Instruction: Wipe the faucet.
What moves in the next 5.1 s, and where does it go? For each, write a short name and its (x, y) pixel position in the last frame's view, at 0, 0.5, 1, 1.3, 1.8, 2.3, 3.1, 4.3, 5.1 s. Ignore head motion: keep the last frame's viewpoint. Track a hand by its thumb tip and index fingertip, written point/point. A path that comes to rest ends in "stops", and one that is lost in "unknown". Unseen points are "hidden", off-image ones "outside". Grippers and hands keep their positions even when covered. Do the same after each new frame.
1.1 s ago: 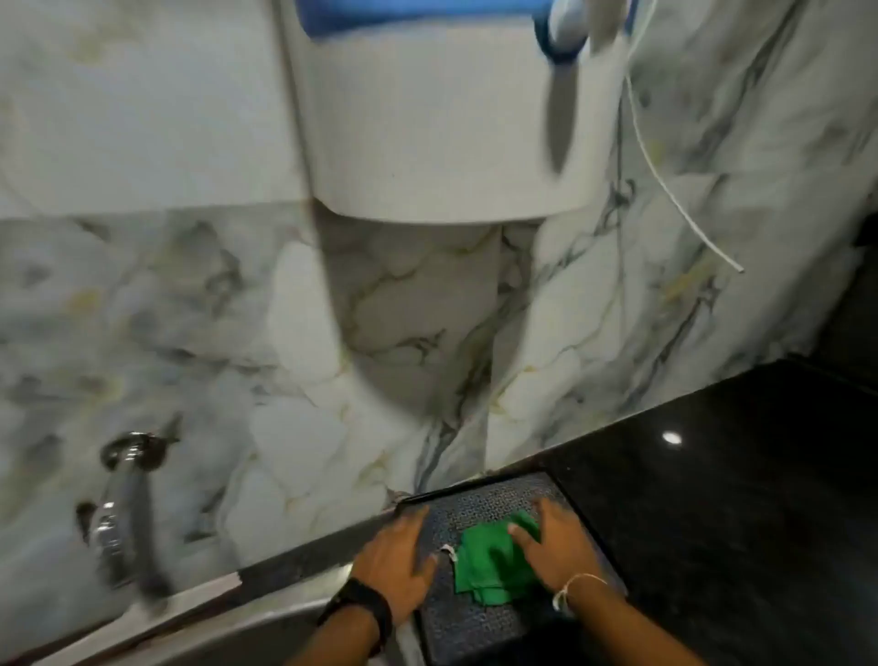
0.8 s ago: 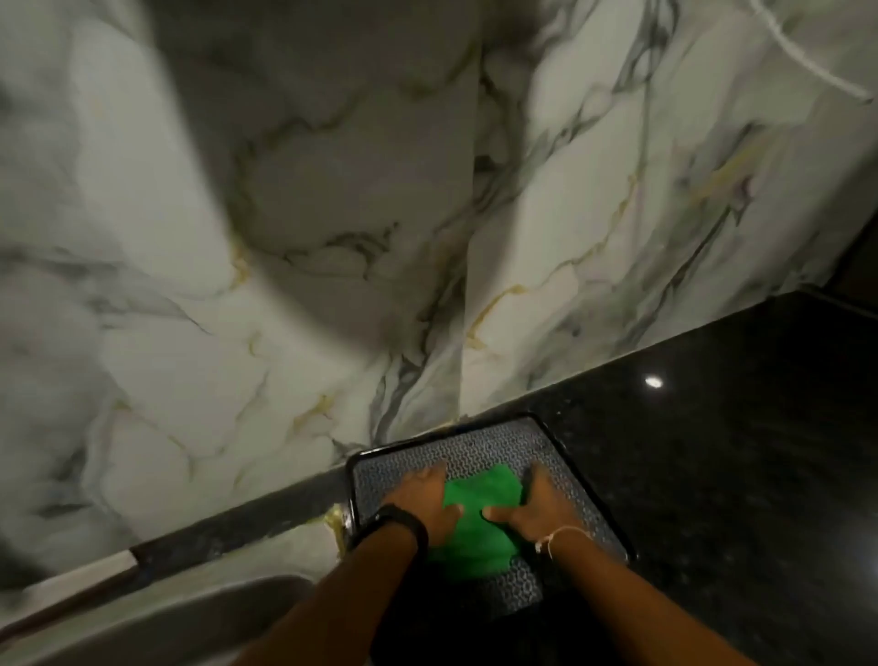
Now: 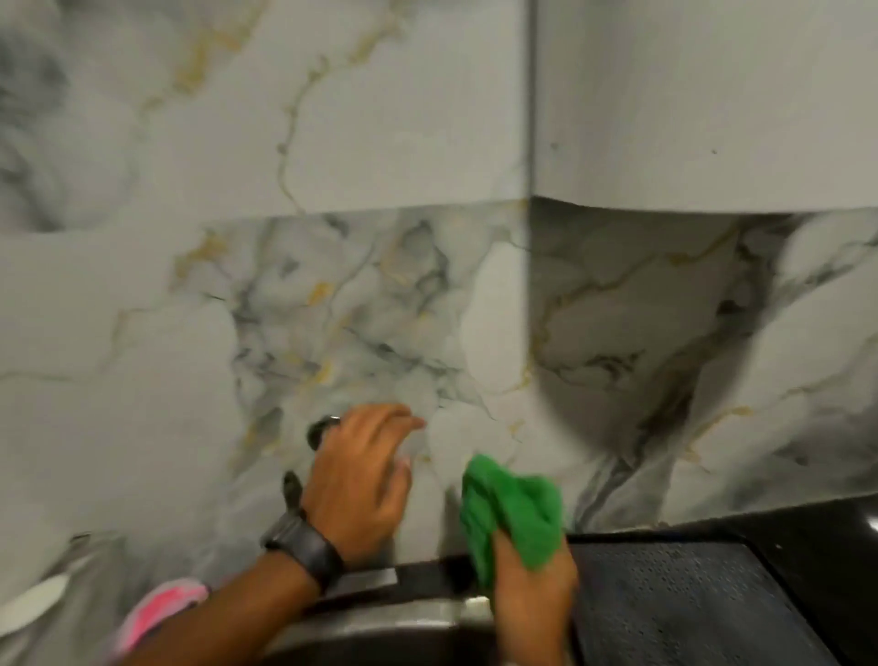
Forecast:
green rag: (510, 514) (345, 450) (359, 470) (340, 477) (316, 441) (294, 455) (330, 471) (323, 514) (315, 472)
left hand: (409, 458)/(421, 424) (273, 305)/(287, 252) (274, 304)/(286, 251) (274, 303)/(285, 250) (273, 302)/(288, 253) (267, 305)/(278, 255) (277, 305)/(290, 253) stops
right hand: (493, 516)/(507, 505) (366, 454)/(342, 420) (339, 458)/(334, 456) (328, 458)/(312, 455) (279, 466)/(301, 448) (268, 492)/(288, 469) (299, 452)/(309, 464) (281, 540)/(319, 497) (316, 420)/(316, 440)

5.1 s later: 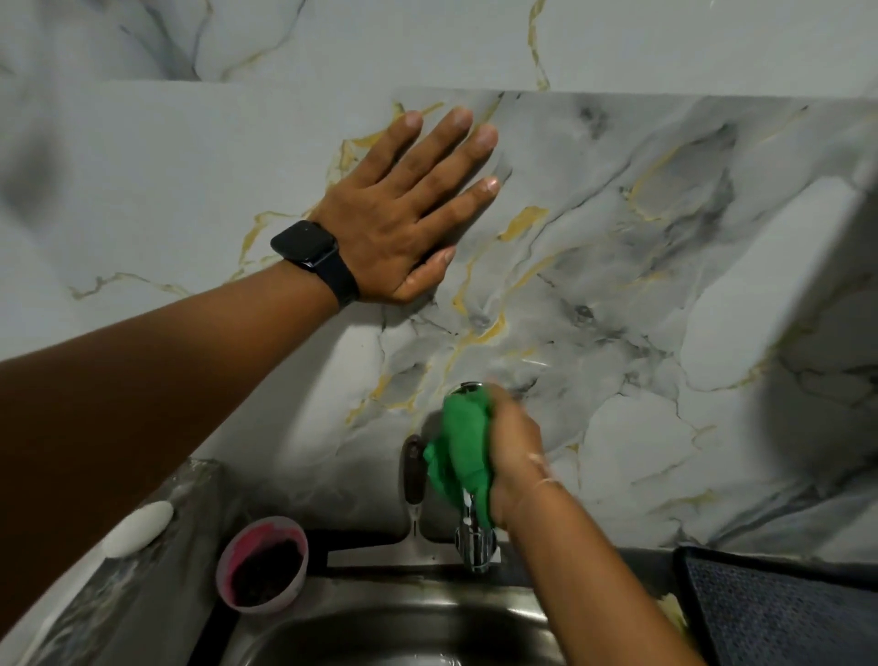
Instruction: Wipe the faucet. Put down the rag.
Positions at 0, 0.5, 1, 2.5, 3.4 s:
green rag: (462, 450) (475, 530) (456, 464) outside outside
left hand: (456, 230)/(494, 153) (455, 230)/(493, 153) (455, 230)/(493, 151) outside (781, 642)/(759, 596)
right hand: (471, 388)/(460, 409) (495, 477)/(477, 462) (449, 418)/(454, 433) outside outside

